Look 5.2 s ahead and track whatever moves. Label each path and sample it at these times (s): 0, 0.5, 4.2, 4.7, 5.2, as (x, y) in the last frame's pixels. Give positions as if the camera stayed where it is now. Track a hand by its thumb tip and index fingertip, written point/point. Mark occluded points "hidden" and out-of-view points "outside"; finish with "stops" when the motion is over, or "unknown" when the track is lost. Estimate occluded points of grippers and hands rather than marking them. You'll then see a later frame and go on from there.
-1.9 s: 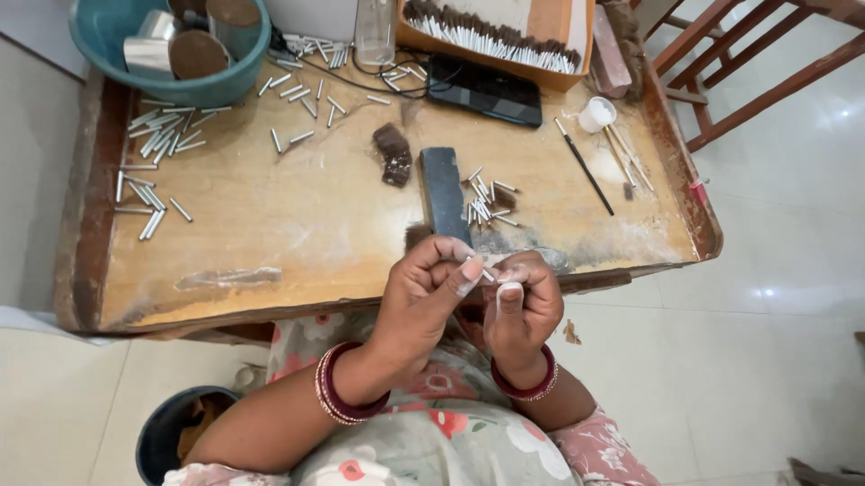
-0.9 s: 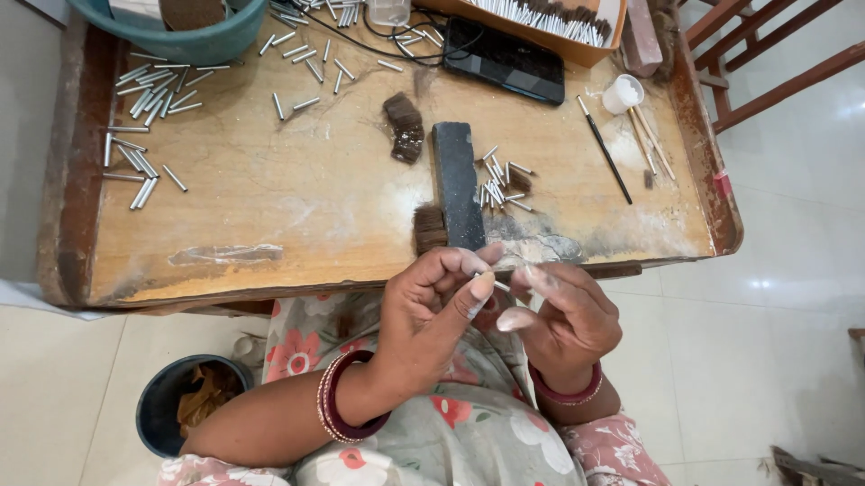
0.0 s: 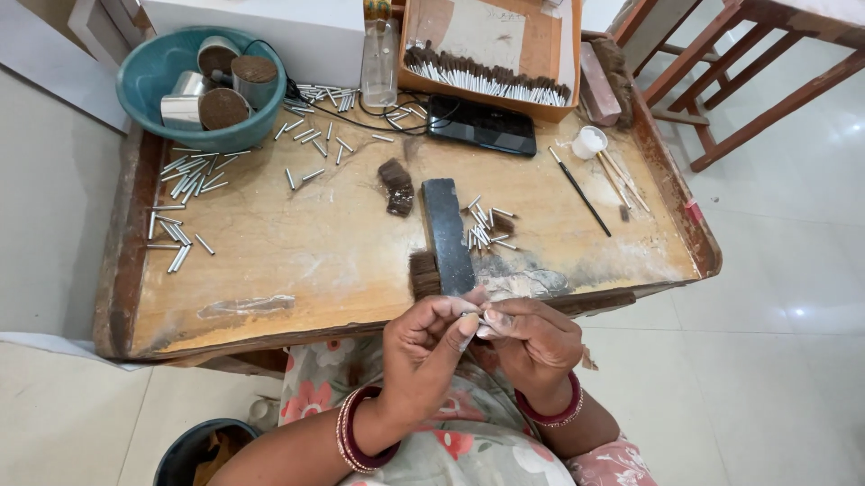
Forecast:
right hand: (488, 317)/(493, 313) (482, 313)/(489, 314) (520, 221)/(546, 206) stops

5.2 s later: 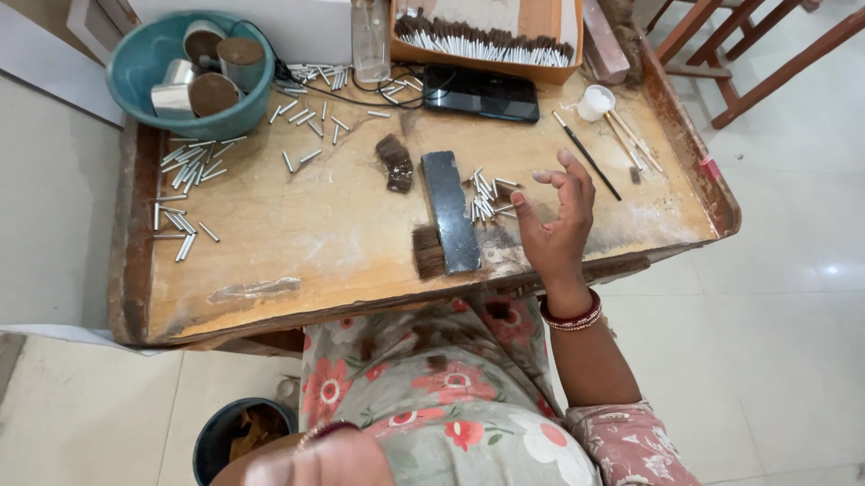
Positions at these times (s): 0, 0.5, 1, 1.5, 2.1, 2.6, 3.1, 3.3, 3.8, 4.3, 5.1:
small silver metal tube: (309, 157) (309, 157) (309, 157) (309, 157) (309, 157) (309, 157) (309, 157) (309, 157) (389, 211) (485, 278) (488, 302)
left hand: outside/(352, 435) (430, 306)/(425, 249) (417, 274)/(395, 209) (369, 260)/(383, 210) (412, 294)/(401, 262) (413, 291)/(407, 270) (448, 296)/(442, 300) (443, 299)/(443, 306) (293, 165)/(294, 152) (456, 275)/(457, 270) (466, 297)/(474, 295)
right hand: (513, 193)/(539, 175) (465, 282)/(479, 257) (446, 295)/(439, 261) (439, 283)/(444, 275) (426, 275)/(434, 275) (463, 274)/(475, 263) (465, 306)/(470, 284) (453, 298)/(469, 291) (494, 280)/(501, 272) (506, 291)/(502, 278) (478, 296)/(496, 293)

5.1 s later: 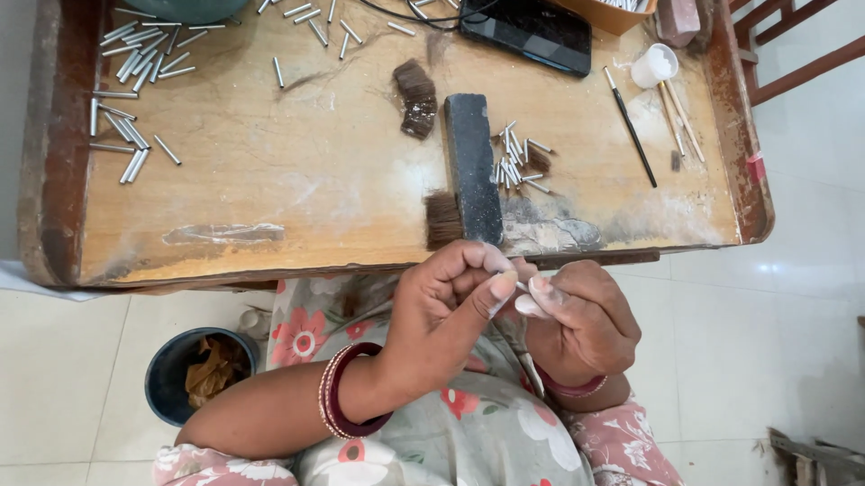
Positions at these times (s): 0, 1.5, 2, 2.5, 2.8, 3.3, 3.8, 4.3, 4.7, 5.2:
small silver metal tube: (168, 149) (168, 149) (168, 149) (168, 149) (168, 149) (168, 149) (168, 149) (290, 198) (380, 234) (511, 286)
left hand: (505, 282)/(512, 279) (488, 285)/(497, 268) (481, 275)/(442, 186) (418, 257)/(410, 212) (438, 262)/(431, 248) (484, 276)/(469, 280) (482, 282)/(475, 288) (145, 143)/(129, 126) (182, 150)/(164, 132) (494, 266)/(498, 265)
right hand: (516, 281)/(540, 282) (512, 275)/(519, 273) (476, 262)/(490, 242) (445, 247)/(448, 242) (454, 248)/(460, 244) (503, 280)/(514, 275) (486, 265)/(495, 269) (552, 278)/(554, 271) (540, 301)/(553, 286) (543, 291)/(536, 274)

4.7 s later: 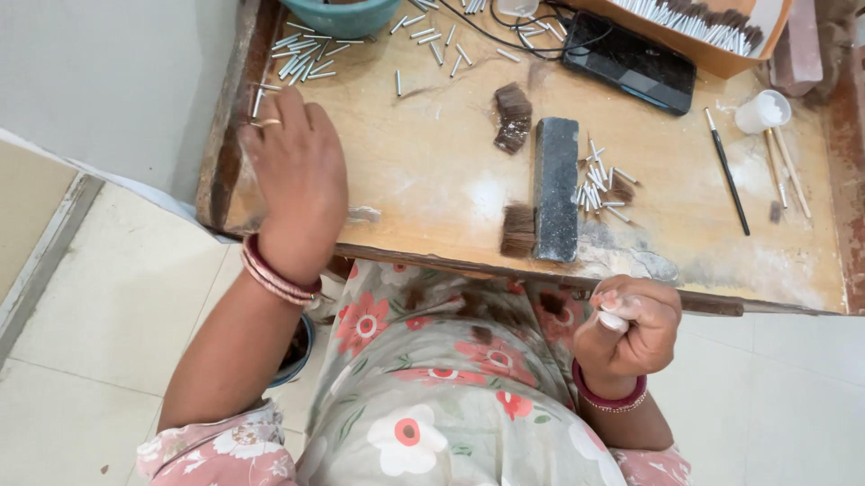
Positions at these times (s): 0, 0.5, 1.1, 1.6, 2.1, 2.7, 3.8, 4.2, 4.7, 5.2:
small silver metal tube: (471, 221) (589, 277) (604, 290) (600, 300) (592, 303) (587, 301) hidden hidden hidden hidden
left hand: (317, 133)/(307, 117) (568, 269)/(571, 271) (575, 293)/(583, 291) (570, 302)/(572, 297) (566, 302)/(575, 298) (560, 302)/(570, 297) (473, 222)/(445, 175) (507, 260)/(510, 232) (526, 262)/(520, 225) (563, 287)/(553, 290)
right hand: (609, 311)/(623, 301) (613, 300)/(607, 286) (601, 308)/(625, 307) (602, 308)/(617, 308) (589, 303)/(600, 305) (585, 298)/(595, 305) (538, 264)/(550, 256) (525, 249)/(532, 250) (573, 268)/(582, 260) (570, 284)/(576, 273)

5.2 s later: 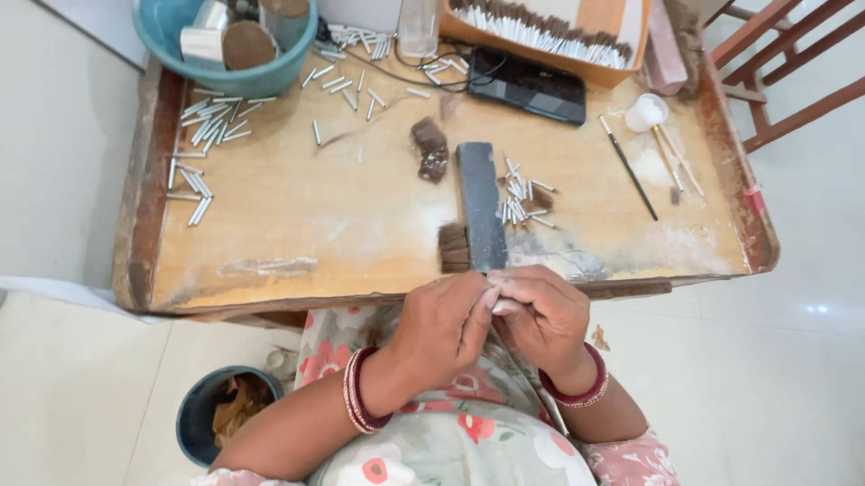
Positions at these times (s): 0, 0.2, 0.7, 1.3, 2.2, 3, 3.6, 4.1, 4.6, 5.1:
bunch of silver metal tubes: (216, 120) (216, 120) (216, 120) (233, 93) (362, 142) (352, 166) stops
small silver metal tube: hidden hidden hidden hidden hidden hidden (510, 272) (523, 295) (523, 301) (516, 304)
left hand: (493, 295)/(485, 300) (488, 301)/(484, 299) (487, 298)/(485, 302) (277, 132)/(219, 97) (377, 165)/(383, 138) (253, 139)/(240, 123) (493, 265)/(496, 264) (504, 290)/(509, 286) (501, 297)/(507, 291) (498, 302)/(506, 301)
right hand: (501, 291)/(504, 279) (505, 293)/(512, 292) (485, 310)/(493, 285) (546, 286)/(547, 277) (552, 287)/(552, 278) (547, 289)/(553, 276) (537, 288)/(535, 276) (534, 297)/(552, 299) (522, 303)/(545, 293) (519, 299)/(529, 298)

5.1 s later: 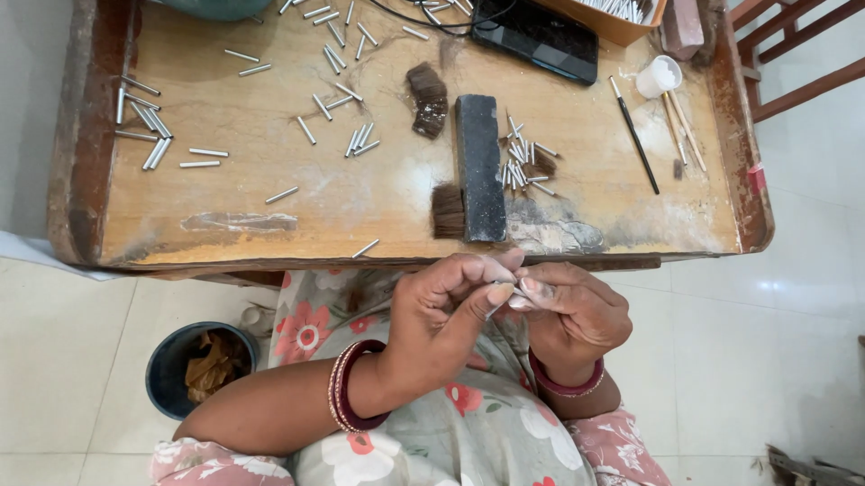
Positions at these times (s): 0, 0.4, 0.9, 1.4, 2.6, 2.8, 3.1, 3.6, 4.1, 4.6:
left hand: (499, 288)/(507, 287) (414, 253)/(381, 180) (430, 203)/(416, 147) (403, 205)/(367, 159) (491, 253)/(480, 258) (488, 268)/(478, 265) (430, 240)/(428, 249) (477, 270)/(476, 278) (358, 144)/(359, 128) (499, 253)/(503, 251)
right hand: (519, 284)/(532, 284) (548, 197)/(561, 179) (491, 236)/(502, 217) (456, 233)/(458, 221) (507, 255)/(512, 252) (508, 261)/(507, 262) (524, 266)/(524, 256) (486, 264)/(498, 265) (544, 265)/(548, 253) (548, 279)/(541, 265)

